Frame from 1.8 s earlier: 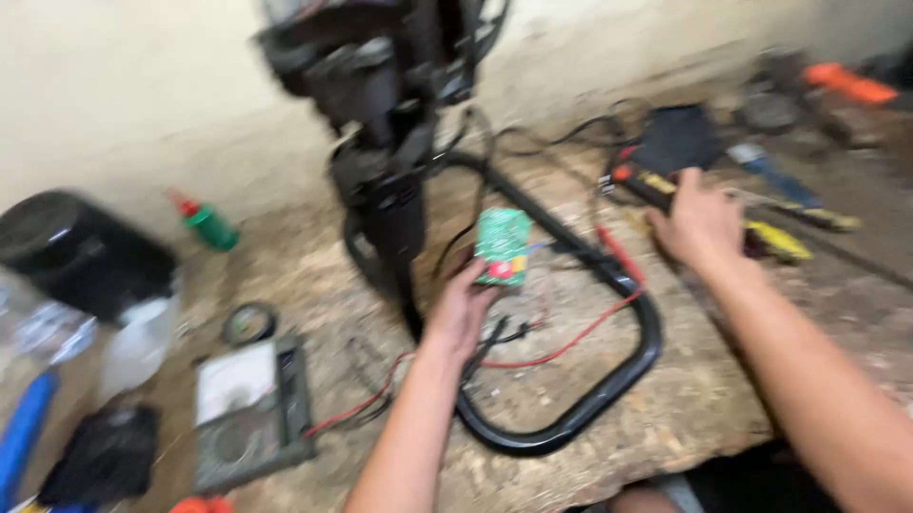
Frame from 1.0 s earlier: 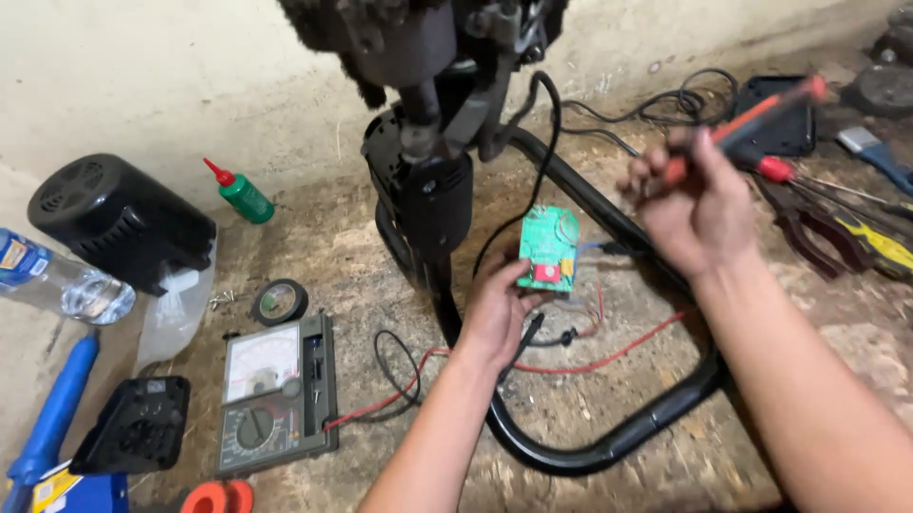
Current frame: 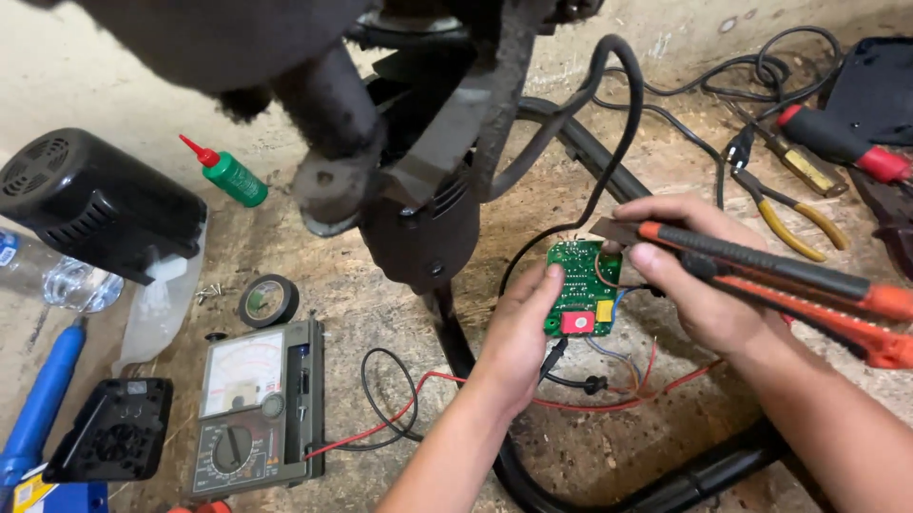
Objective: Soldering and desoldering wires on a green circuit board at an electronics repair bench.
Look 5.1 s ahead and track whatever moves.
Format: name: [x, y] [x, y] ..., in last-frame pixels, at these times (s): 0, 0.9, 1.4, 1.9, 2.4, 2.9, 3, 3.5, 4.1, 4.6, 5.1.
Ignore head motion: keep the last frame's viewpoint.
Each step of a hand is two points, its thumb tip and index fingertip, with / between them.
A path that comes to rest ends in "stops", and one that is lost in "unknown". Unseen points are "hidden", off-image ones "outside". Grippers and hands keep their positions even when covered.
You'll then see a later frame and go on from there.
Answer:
green circuit board: [582, 288] [598, 298] [599, 300] [595, 300] [590, 292] [593, 302] [589, 303] [598, 307] [608, 322] [612, 320] [605, 328]
orange and black utility knife: [763, 278] [758, 280] [755, 274] [755, 273] [785, 293] [731, 329] [727, 328] [741, 289] [708, 144] [686, 206] [686, 206]
left hand: [558, 268]/[581, 249] [593, 290]/[604, 262] [591, 289]/[605, 266] [590, 290]/[600, 265] [589, 295]/[579, 262] [606, 306]/[590, 260] [600, 306]/[585, 262] [587, 300]/[580, 253] [573, 290]/[592, 264] [575, 294]/[579, 272] [566, 306]/[575, 278]
right hand: [633, 247]/[623, 211] [618, 248]/[611, 218] [615, 251]/[608, 221] [611, 250]/[604, 222] [665, 228]/[662, 219] [611, 268]/[607, 261] [610, 267]/[606, 260] [620, 253]/[613, 246] [704, 196]/[740, 165] outside outside

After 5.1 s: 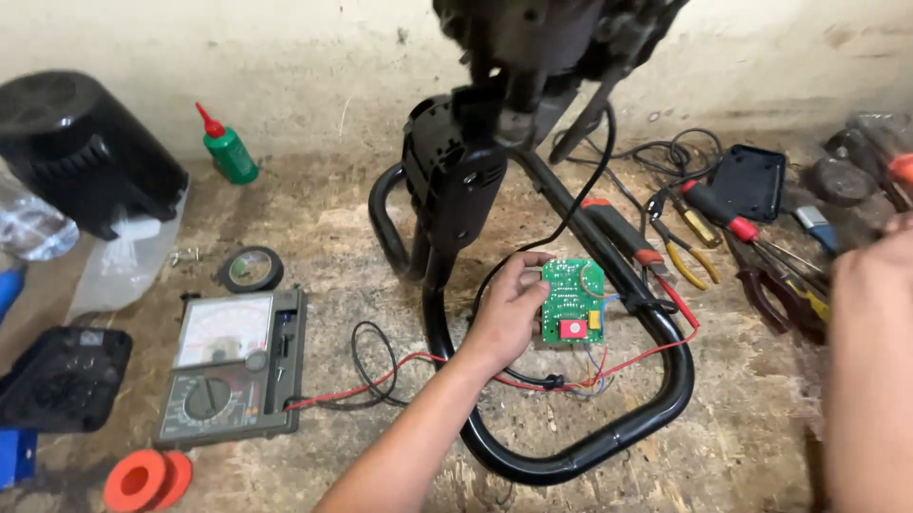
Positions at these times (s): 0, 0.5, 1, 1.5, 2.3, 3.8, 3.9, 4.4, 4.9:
green circuit board: [572, 302] [577, 284] [573, 281] [573, 282] [573, 281] [579, 289] [580, 289] [575, 275] [558, 276]
orange soldering iron: [902, 168] [744, 217] [704, 270] [682, 280] [675, 280] outside [895, 189] [723, 248] [721, 252]
left hand: [545, 283]/[553, 264] [552, 271]/[551, 252] [545, 273]/[545, 249] [544, 274]/[542, 252] [545, 270]/[542, 251] [556, 278]/[550, 249] [556, 282]/[549, 252] [561, 275]/[551, 245] [562, 279]/[543, 246]
right hand: [912, 195]/[905, 189] [792, 212]/[764, 211] [752, 275]/[725, 262] [729, 293]/[701, 273] [717, 291]/[693, 274] outside outside [782, 242]/[746, 244] [763, 241]/[740, 243]

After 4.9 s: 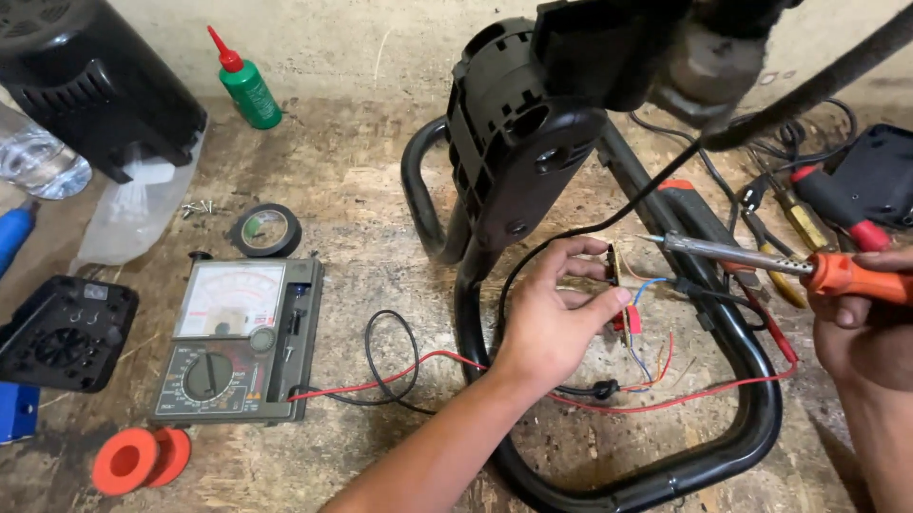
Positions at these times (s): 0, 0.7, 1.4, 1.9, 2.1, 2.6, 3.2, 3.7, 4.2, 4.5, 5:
green circuit board: [621, 292] [638, 291] [641, 297] [643, 295] [643, 294] [642, 291] [632, 294] [633, 304] [649, 325] [641, 331] [630, 323]
orange soldering iron: [833, 274] [794, 288] [791, 292] [791, 291] [791, 292] [781, 304] [833, 297] [850, 284] [895, 262] outside [719, 486]
left hand: [625, 298]/[604, 250] [613, 293]/[599, 253] [617, 292]/[605, 261] [616, 292]/[603, 260] [616, 289]/[602, 259] [611, 284]/[598, 255] [609, 286]/[596, 251] [607, 290]/[612, 271] [626, 306]/[631, 290] [617, 308]/[619, 296] [600, 298]/[604, 279]
right hand: [908, 271]/[869, 268] [881, 294]/[830, 278] [881, 304]/[832, 287] [880, 302]/[832, 283] [880, 302]/[832, 283] [863, 330]/[829, 306] outside/[883, 304] outside/[894, 288] outside outside outside/[739, 508]

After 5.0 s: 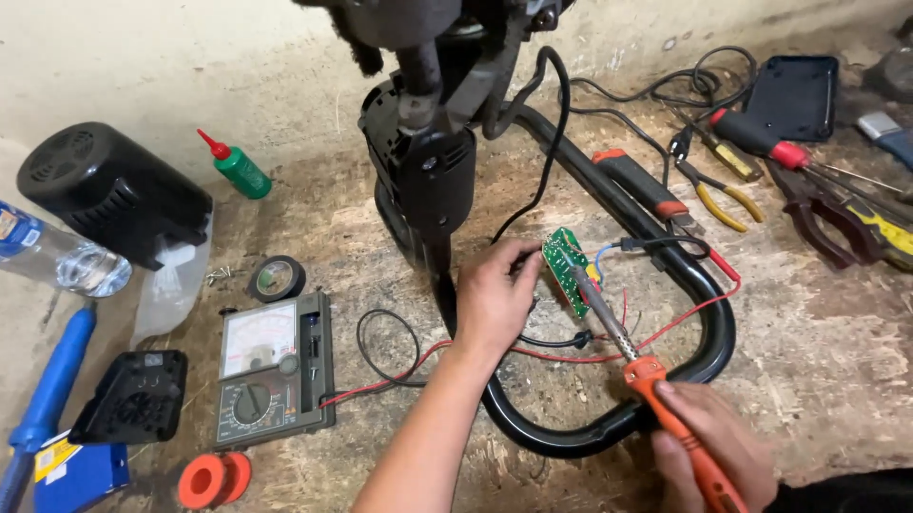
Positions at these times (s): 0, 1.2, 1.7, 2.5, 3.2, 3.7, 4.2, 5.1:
green circuit board: [571, 272] [573, 267] [576, 266] [575, 264] [562, 265] [568, 291] stops
orange soldering iron: [646, 375] [628, 348] [630, 349] [634, 349] [670, 375] [901, 336] hidden hidden
blue and yellow desoldering pump: [39, 420] [39, 420] [39, 420] [39, 420] [39, 420] [39, 420] [39, 420] outside
left hand: [539, 258]/[540, 242] [542, 256]/[540, 237] [541, 254]/[540, 241] [541, 253]/[539, 234] [527, 267]/[525, 239] [512, 292]/[515, 261] [166, 277]/[167, 266] outside
right hand: [665, 436]/[666, 388] [640, 401]/[642, 357] [648, 402]/[650, 359] [652, 402]/[652, 358] [701, 445]/[697, 387] [876, 353]/[859, 323] [676, 286]/[666, 293] [910, 480]/[900, 422]

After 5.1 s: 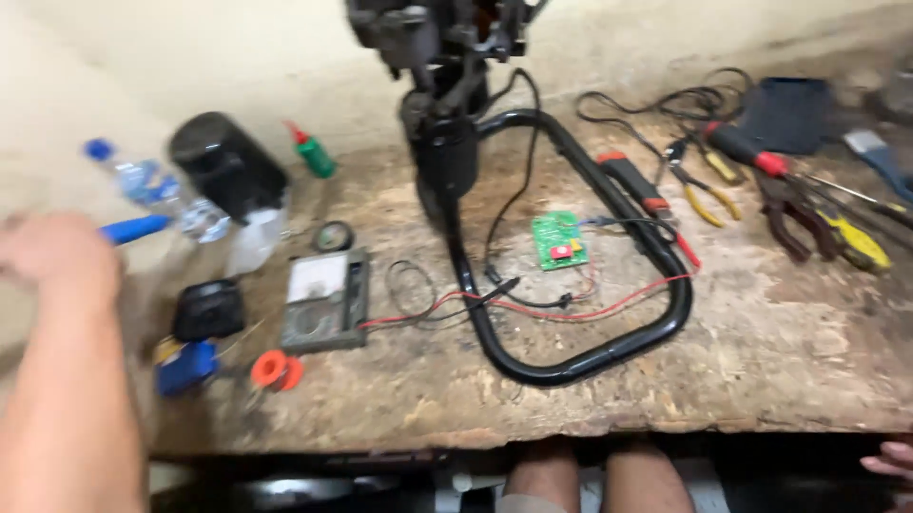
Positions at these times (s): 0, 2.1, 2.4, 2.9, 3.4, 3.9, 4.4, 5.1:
green circuit board: [559, 241] [559, 241] [559, 241] [581, 253] [568, 288] [642, 367] [634, 377] [667, 385]
orange soldering iron: hidden [527, 437] [733, 282] [755, 271] [757, 283] [795, 313] [710, 326] [740, 315]
blue and yellow desoldering pump: [121, 231] outside [546, 300] [557, 211] [511, 244] [571, 354] [564, 374] [520, 373]
left hand: [89, 252]/[71, 246] outside/[458, 493] [553, 327]/[544, 288] [556, 230]/[548, 221] [547, 264]/[524, 277] [622, 373]/[604, 372] [576, 383]/[552, 362] [536, 391]/[509, 358]
right hand: [901, 475]/[898, 421] outside/[526, 463] [659, 321]/[710, 282] [679, 313]/[740, 269] [685, 319]/[739, 280] [730, 348]/[789, 317] [644, 390]/[697, 336] [691, 372]/[729, 319]

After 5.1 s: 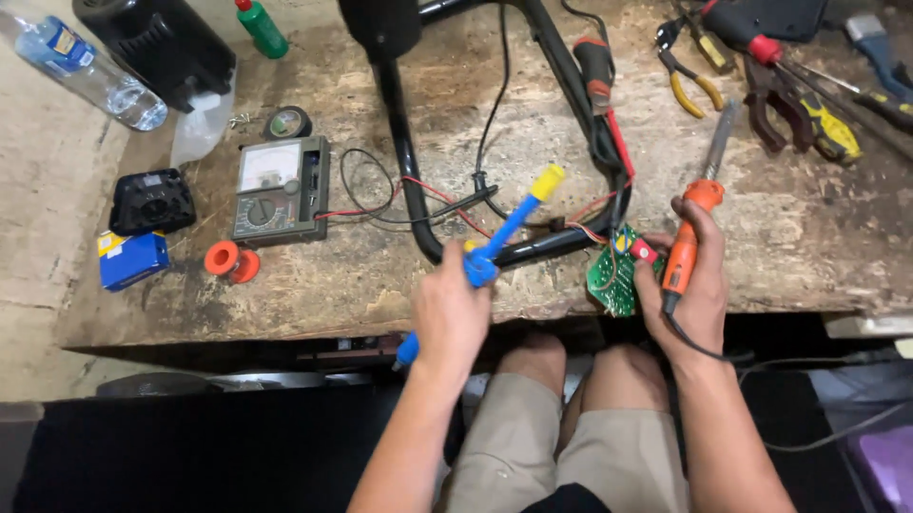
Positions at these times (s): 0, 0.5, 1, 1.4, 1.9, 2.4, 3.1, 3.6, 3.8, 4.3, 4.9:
green circuit board: [621, 271] [595, 277] [595, 277] [552, 278] [571, 279] [658, 237] [713, 233] [665, 203] [686, 207] [702, 207] [702, 207]
orange soldering iron: [702, 197] [727, 198] [676, 254] [602, 254] [702, 244] [716, 196] [766, 180] [738, 148] [762, 167] [764, 310] outside
blue and yellow desoldering pump: [479, 266] [490, 301] [519, 303] [453, 306] [470, 341] [470, 265] [394, 292] [492, 360] [530, 383] [606, 429] [686, 185]
left hand: [492, 280]/[466, 248] [532, 296]/[500, 261] [540, 308]/[520, 277] [496, 294]/[458, 261] [490, 339]/[461, 319] [479, 283]/[461, 252] [425, 291]/[398, 260] [521, 380]/[495, 341] [532, 396]/[540, 364] [591, 441]/[602, 406] [777, 237]/[744, 146]
right hand: [646, 258]/[690, 200] [662, 264]/[709, 213] [624, 316]/[664, 275] [561, 310]/[589, 269] [623, 316]/[682, 263] [672, 258]/[686, 208] [715, 300]/[758, 195] [640, 234]/[702, 161] [688, 232]/[741, 179] [777, 408]/[758, 355] outside

